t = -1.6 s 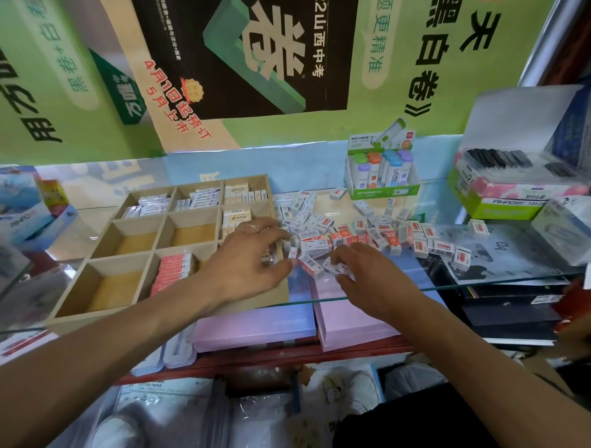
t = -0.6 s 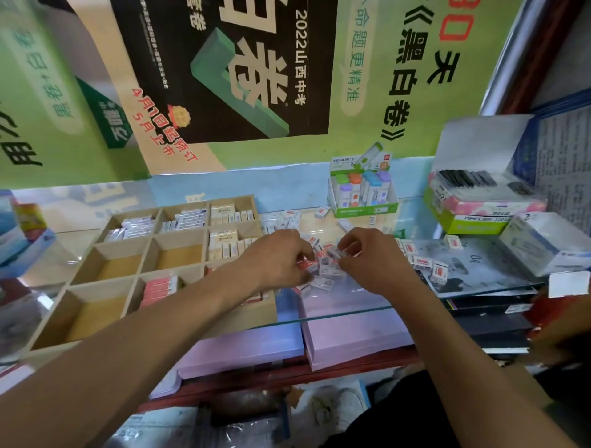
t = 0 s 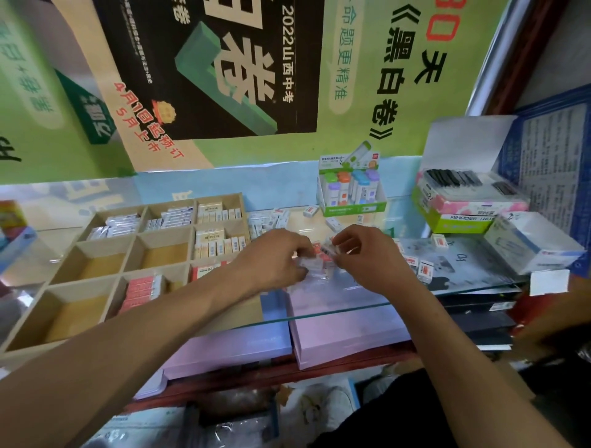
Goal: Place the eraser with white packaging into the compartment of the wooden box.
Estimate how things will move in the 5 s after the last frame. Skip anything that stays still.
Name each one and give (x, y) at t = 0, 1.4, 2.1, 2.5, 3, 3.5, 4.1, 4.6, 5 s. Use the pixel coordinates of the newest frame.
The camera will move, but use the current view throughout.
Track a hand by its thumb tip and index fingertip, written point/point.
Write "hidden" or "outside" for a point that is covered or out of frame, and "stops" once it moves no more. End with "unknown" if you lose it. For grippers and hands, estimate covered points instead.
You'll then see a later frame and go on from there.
white-wrapped eraser: (312, 266) (77, 316) (79, 306) (64, 314) (67, 304) (89, 309) (98, 298) hidden hidden
white-wrapped eraser: (331, 248) (98, 284) (105, 281) (95, 283) (68, 291) (92, 299) (102, 290) stops
left hand: (305, 270)/(312, 255) (69, 303)/(84, 293) (77, 310)/(80, 294) (55, 316)/(48, 308) (53, 310)/(62, 278) (81, 304)/(97, 284) (102, 298)/(91, 290) (173, 267)/(181, 262) (271, 259)/(281, 256)
right hand: (330, 252)/(333, 243) (102, 289)/(89, 278) (107, 287)/(95, 275) (100, 291)/(81, 273) (82, 300)/(54, 285) (120, 272)/(102, 257) (141, 275)/(127, 269) (222, 279)/(212, 276) (333, 265)/(325, 260)

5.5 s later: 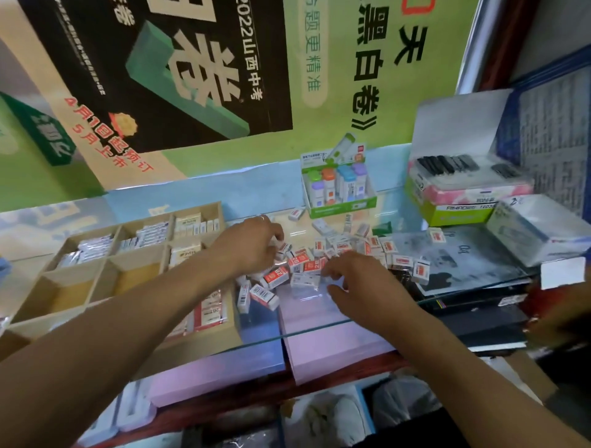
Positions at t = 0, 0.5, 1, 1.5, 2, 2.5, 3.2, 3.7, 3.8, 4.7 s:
white-wrapped eraser: (278, 244) (278, 246) (253, 230) (110, 315) (32, 358) (65, 341) (67, 343) (61, 345) (56, 343) (24, 343)
white-wrapped eraser: (305, 281) (306, 282) (290, 260) (180, 295) (83, 314) (90, 313) (83, 312) (85, 308) (88, 308) (95, 312)
left hand: (275, 247)/(283, 237) (274, 249)/(279, 235) (257, 238)/(260, 223) (108, 328)/(88, 322) (19, 367)/(14, 356) (58, 348)/(43, 335) (61, 351)/(67, 319) (43, 359)/(70, 334) (44, 350)/(71, 329) (16, 352)/(18, 340)
right hand: (328, 279)/(318, 268) (308, 283)/(304, 267) (285, 266)/(284, 252) (179, 304)/(171, 286) (87, 315)/(76, 308) (94, 313)/(78, 306) (84, 312)/(67, 305) (87, 307)/(71, 302) (90, 306)/(74, 300) (96, 312)/(78, 305)

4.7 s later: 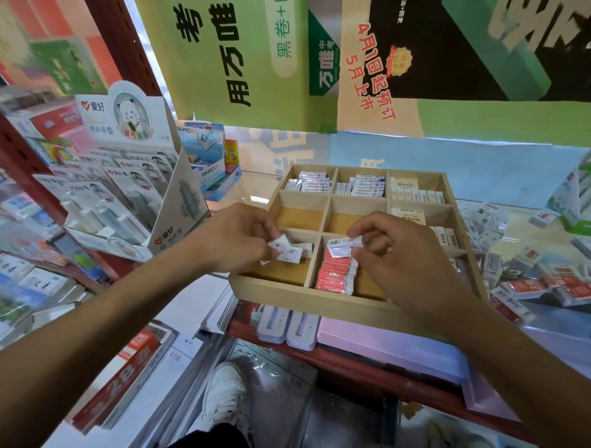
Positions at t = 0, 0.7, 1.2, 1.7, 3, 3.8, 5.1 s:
white-wrapped eraser: (281, 246) (293, 269) stops
white-wrapped eraser: (344, 246) (340, 248) (341, 248) (335, 250) (289, 279) hidden hidden
left hand: (279, 252)/(283, 243) (273, 267)/(289, 269) (288, 240)/(298, 239) (295, 238)/(294, 242) (278, 269)/(289, 272) (402, 245)/(415, 247) (502, 255)/(517, 233)
right hand: (351, 246)/(345, 234) (347, 249)/(341, 236) (349, 250)/(342, 238) (344, 252)/(336, 240) (330, 234)/(328, 227) (446, 266)/(437, 260) (569, 242)/(553, 226)

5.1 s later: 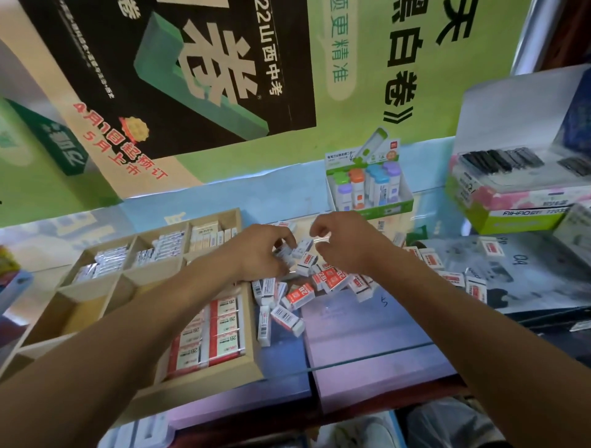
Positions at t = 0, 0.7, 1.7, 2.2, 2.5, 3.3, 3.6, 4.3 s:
white-wrapped eraser: (283, 249) (245, 229) outside (16, 367) (39, 366) (18, 375) (9, 380) (9, 380)
white-wrapped eraser: (306, 246) (269, 231) outside (46, 340) (53, 337) outside (2, 394) hidden
white-wrapped eraser: hidden (282, 233) (54, 339) (94, 313) (98, 311) (57, 354) (75, 346) (34, 366)
left hand: (287, 268)/(296, 244) (242, 247)/(245, 219) outside/(14, 357) (30, 370)/(55, 333) (47, 370)/(63, 339) (13, 387)/(14, 365) (18, 399)/(31, 375) (23, 387)/(34, 354)
right hand: (319, 242)/(310, 231) (275, 237)/(279, 229) (24, 360)/(32, 343) (75, 324)/(66, 317) (75, 324)/(73, 316) (38, 354)/(47, 346) (69, 347)/(65, 340) (29, 366)/(51, 348)

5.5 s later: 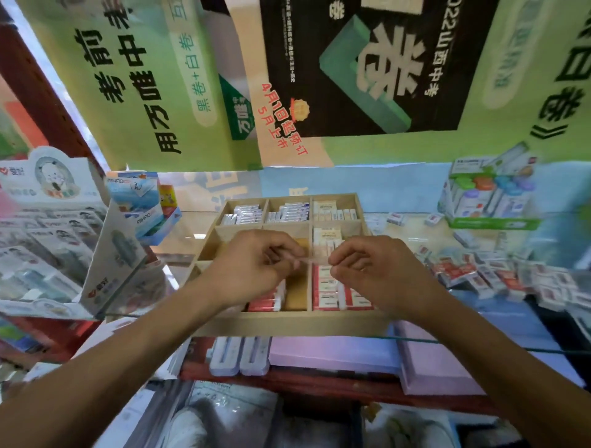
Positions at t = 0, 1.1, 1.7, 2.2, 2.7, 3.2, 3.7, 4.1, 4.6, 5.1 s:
white-wrapped eraser: hidden (401, 216) (382, 266) (260, 281) (195, 301) (204, 302) hidden hidden hidden hidden
white-wrapped eraser: hidden (407, 211) (393, 248) (268, 261) (220, 254) (229, 260) (227, 272) (237, 275) hidden hidden
left hand: (295, 262)/(309, 258) (406, 230)/(408, 205) (391, 283)/(394, 241) (262, 296)/(274, 247) (187, 300)/(192, 298) (193, 300)/(205, 303) (214, 287)/(221, 267) (226, 275)/(236, 268) (265, 268)/(278, 259) (427, 266)/(439, 267)
right hand: (332, 269)/(328, 266) (501, 246)/(498, 247) (396, 258)/(404, 262) (271, 274)/(277, 271) (222, 262)/(230, 255) (230, 267)/(238, 261) (236, 269)/(235, 276) (265, 253)/(265, 264) (319, 268)/(313, 269) (498, 274)/(497, 270)

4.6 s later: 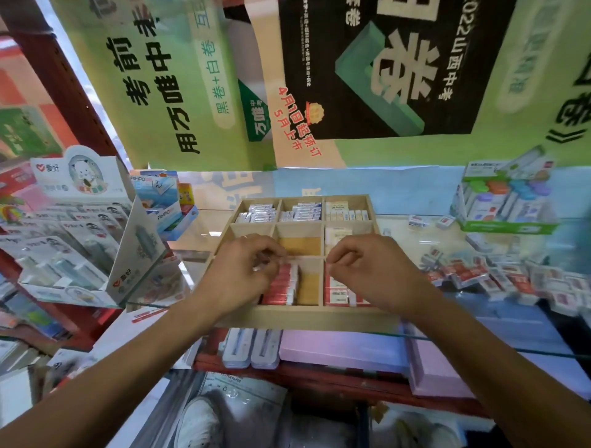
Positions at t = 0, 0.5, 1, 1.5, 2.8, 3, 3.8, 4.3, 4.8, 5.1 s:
white-wrapped eraser: hidden hidden (481, 248) (518, 242) (490, 252) (470, 250) (396, 224) (384, 227) (372, 235) (366, 237)
left hand: (278, 263)/(291, 255) (436, 266)/(448, 267) (467, 249)/(497, 237) (517, 244)/(511, 237) (483, 263)/(496, 254) (465, 263)/(476, 253) (390, 236)/(401, 230) (381, 240)/(392, 231) (372, 247)/(378, 233) (367, 249)/(373, 235)
right hand: (330, 265)/(324, 265) (508, 276)/(507, 272) outside/(589, 274) outside (580, 313)/(567, 256) (548, 315)/(530, 265) (462, 228)/(451, 213) (448, 228)/(442, 223) (423, 239)/(416, 229) (382, 255)/(379, 235)

